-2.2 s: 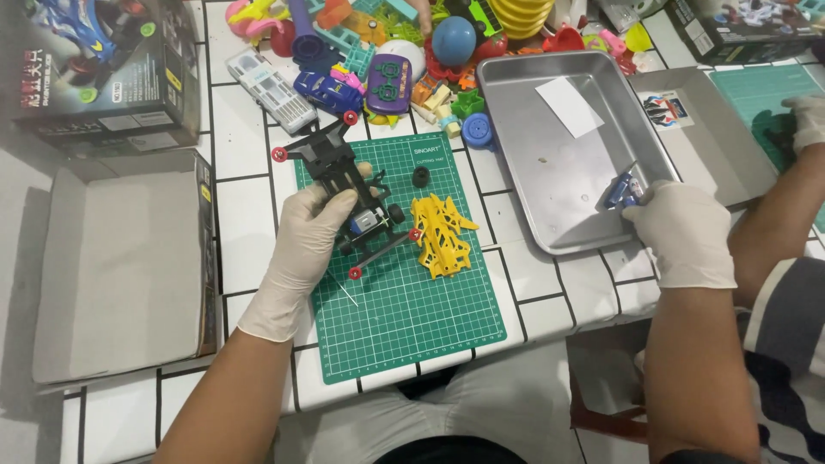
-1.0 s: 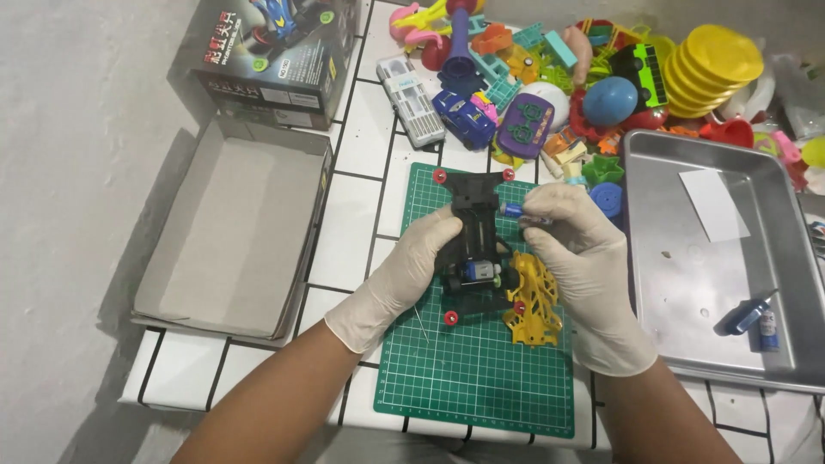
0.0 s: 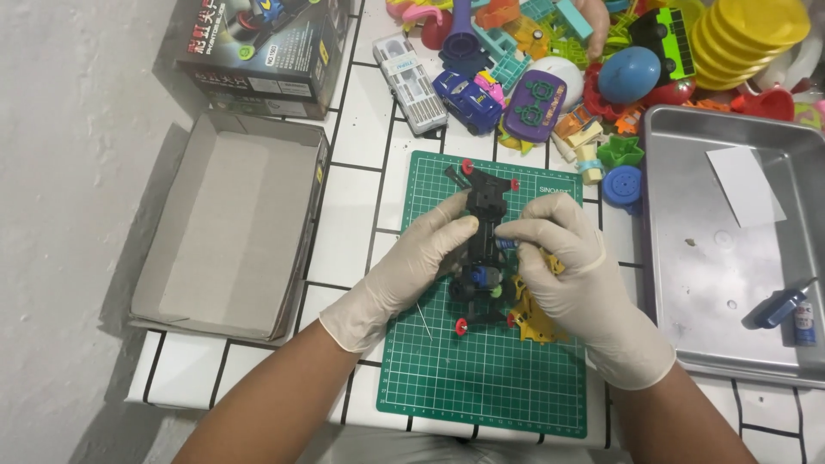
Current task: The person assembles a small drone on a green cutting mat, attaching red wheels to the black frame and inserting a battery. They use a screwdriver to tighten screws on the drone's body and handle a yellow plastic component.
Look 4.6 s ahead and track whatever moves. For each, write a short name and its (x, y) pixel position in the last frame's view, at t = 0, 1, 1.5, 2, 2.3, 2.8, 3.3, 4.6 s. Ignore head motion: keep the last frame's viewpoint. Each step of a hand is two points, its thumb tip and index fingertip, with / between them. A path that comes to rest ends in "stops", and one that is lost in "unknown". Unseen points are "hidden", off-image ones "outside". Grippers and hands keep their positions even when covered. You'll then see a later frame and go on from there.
blue and white AA battery: (509, 244) (536, 224) (493, 231) (491, 235) (489, 235) stops
left hand: (478, 216)/(494, 193) (483, 219)/(503, 199) (484, 216)/(508, 202) (486, 220)/(508, 207) (481, 221)/(500, 206) (481, 221)/(499, 201) (479, 222)/(493, 187) (476, 222)/(497, 189)
right hand: (524, 239)/(501, 231) (535, 229)/(536, 207) (508, 253)/(498, 237) (493, 265)/(498, 244) (495, 261)/(495, 243) (492, 259)/(490, 245) (488, 257)/(490, 243) (490, 243)/(483, 238)

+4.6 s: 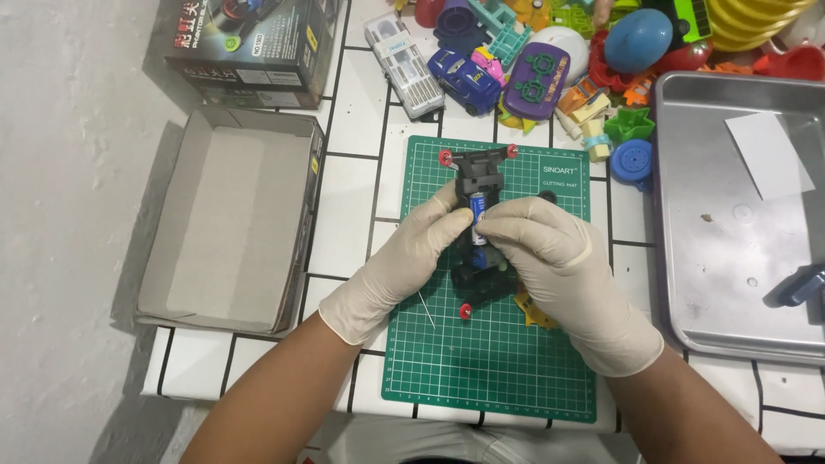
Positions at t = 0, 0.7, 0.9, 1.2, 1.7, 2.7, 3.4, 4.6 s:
black toy car chassis with red rollers: (481, 229) (470, 223) (473, 227) (479, 238) (475, 239) (476, 229) (477, 234) (491, 253)
blue and white AA battery: (478, 219) (460, 211) (466, 216) (470, 228) (467, 230) (468, 221) (471, 228) (483, 248)
blue and white AA battery: outside outside outside (819, 288) (789, 258) (516, 208) (485, 231) (499, 249)
left hand: (471, 208)/(492, 172) (471, 211)/(480, 179) (477, 218)/(487, 181) (480, 227)/(499, 206) (474, 227)/(498, 205) (487, 217)/(499, 193) (488, 223)/(503, 196) (516, 265)/(520, 233)
right hand: (486, 229)/(478, 225) (533, 246)/(499, 231) (662, 252)/(642, 256) outside (801, 285)/(795, 226) (508, 224)/(541, 174) (493, 231)/(495, 205) (507, 223)/(515, 190)

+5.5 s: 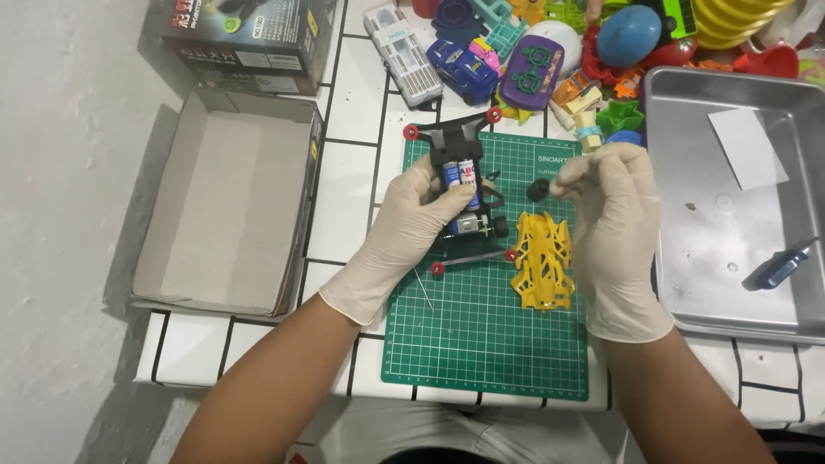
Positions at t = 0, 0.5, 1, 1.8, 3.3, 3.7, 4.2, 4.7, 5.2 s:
black toy car chassis with red rollers: (464, 192) (462, 192) (488, 225) (480, 211) (484, 208) (489, 210) (489, 210) (475, 198) (456, 199)
blue and white AA battery: (454, 184) (452, 184) (480, 218) (472, 204) (486, 201) (494, 208) (497, 210) (677, 147) (722, 216)
blue and white AA battery: (469, 183) (467, 184) (495, 219) (486, 204) (531, 202) (531, 214) (530, 210) (677, 192) hidden
left hand: (485, 190)/(476, 155) (486, 188)/(478, 155) (508, 228)/(508, 207) (503, 211)/(503, 183) (485, 200)/(491, 152) (502, 206)/(504, 173) (501, 206)/(502, 174) (466, 185)/(487, 183) (455, 187)/(472, 155)
right hand: (601, 159)/(590, 157) (582, 163)/(573, 159) (520, 192)/(504, 177) (527, 185)/(519, 156) (518, 204)/(508, 184) (481, 218)/(490, 211) (487, 218)/(495, 213) (675, 157)/(674, 109) (727, 236)/(705, 219)

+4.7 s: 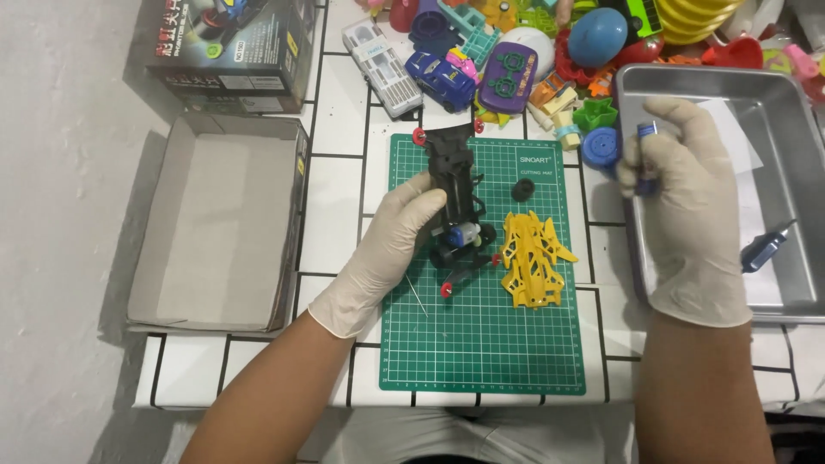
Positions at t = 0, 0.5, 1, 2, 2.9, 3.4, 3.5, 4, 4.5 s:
black toy car chassis with red rollers: (458, 204) (440, 206) (409, 191) (427, 215) (449, 239) (461, 245) (464, 250) (465, 251) (462, 242)
blue and white AA battery: (647, 142) (702, 205) (696, 210) (682, 220) stops
blue and white AA battery: (647, 186) hidden hidden (693, 214) stops
blue-handled screwdriver: (767, 250) (767, 250) (767, 250) (743, 267) (529, 145) (561, 144) (564, 144) (564, 148) (557, 147)
left hand: (448, 192)/(468, 188) (438, 194)/(453, 163) (399, 182)/(430, 175) (405, 169)/(454, 158) (447, 197)/(482, 221) (451, 212)/(494, 237) stops
right hand: (647, 152)/(642, 106) (708, 225)/(687, 209) (712, 171)/(722, 156) (765, 282)/(724, 264) (585, 153)/(615, 113) (603, 164)/(630, 140) (603, 169)/(634, 143) (599, 170)/(624, 148) (591, 170)/(615, 148)

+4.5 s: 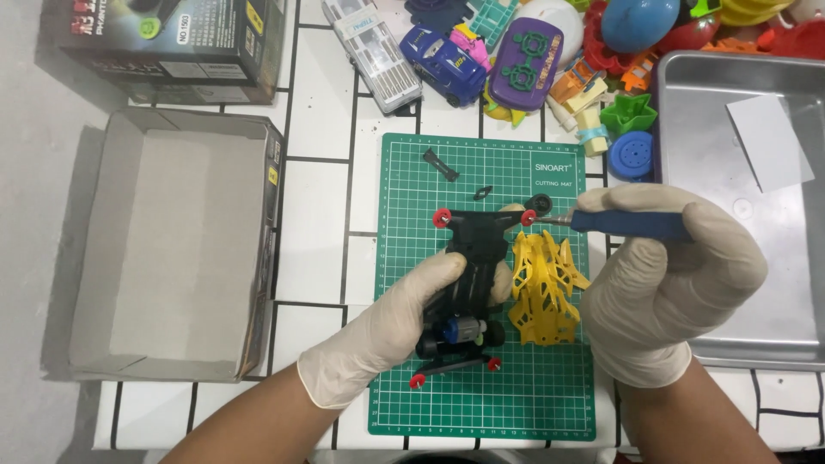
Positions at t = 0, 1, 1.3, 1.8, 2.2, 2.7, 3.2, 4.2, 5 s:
black toy car chassis with red rollers: (469, 290) (469, 291) (470, 292) (469, 291) (488, 324) (490, 324) (489, 320) (431, 242) (395, 216)
blue-handled screwdriver: (619, 223) (604, 214) (602, 217) (620, 216) (606, 262) (588, 256) (569, 250) (603, 255) (529, 263)
left hand: (461, 256)/(505, 283) (458, 245)/(503, 283) (457, 243)/(506, 286) (452, 243)/(507, 270) (488, 268)/(528, 290) (489, 272)/(527, 282) (485, 264)/(525, 281) (399, 190)/(462, 218) (348, 166)/(425, 190)
right hand: (653, 238)/(694, 216) (615, 230)/(662, 202) (613, 230)/(664, 202) (628, 217)/(690, 203) (612, 278)/(699, 281) (591, 268)/(671, 273) (614, 270)/(641, 256) (620, 259)/(675, 228) (534, 274)/(564, 247)

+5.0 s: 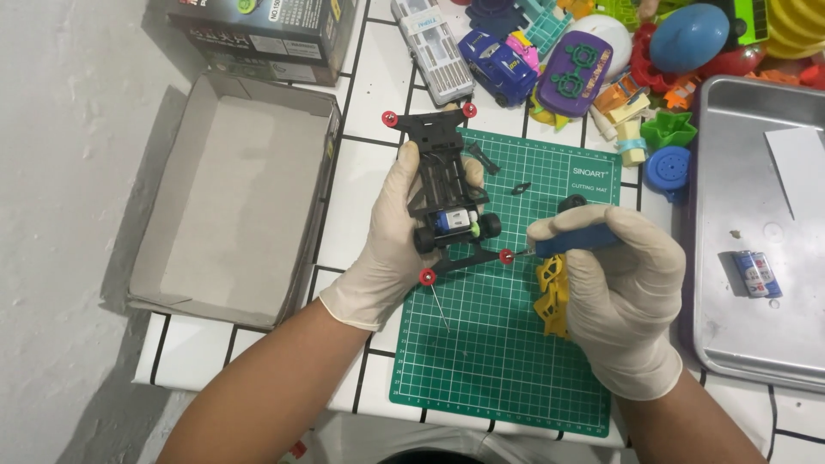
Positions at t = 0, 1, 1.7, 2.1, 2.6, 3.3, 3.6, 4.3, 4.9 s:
black toy car chassis with red rollers: (445, 191) (445, 190) (470, 205) (473, 209) (472, 207) (471, 207) (471, 206) (469, 204) (442, 189)
blue-handled screwdriver: (571, 241) (574, 236) (536, 302) (507, 299) (502, 305) (501, 308) (498, 311) (760, 240) (749, 258)
left hand: (408, 140)/(476, 169) (407, 144)/(477, 171) (440, 155)/(492, 175) (448, 158)/(494, 187) (447, 158)/(492, 184) (447, 157)/(493, 187) (445, 158)/(494, 188) (438, 156)/(484, 150) (401, 146)/(460, 160)
right hand: (576, 250)/(611, 220) (577, 243)/(616, 209) (534, 304)/(609, 300) (519, 297)/(577, 294) (517, 300)/(571, 304) (534, 315)/(561, 314) (519, 303)/(560, 311) (774, 232)/(767, 181) (745, 189)/(727, 204)

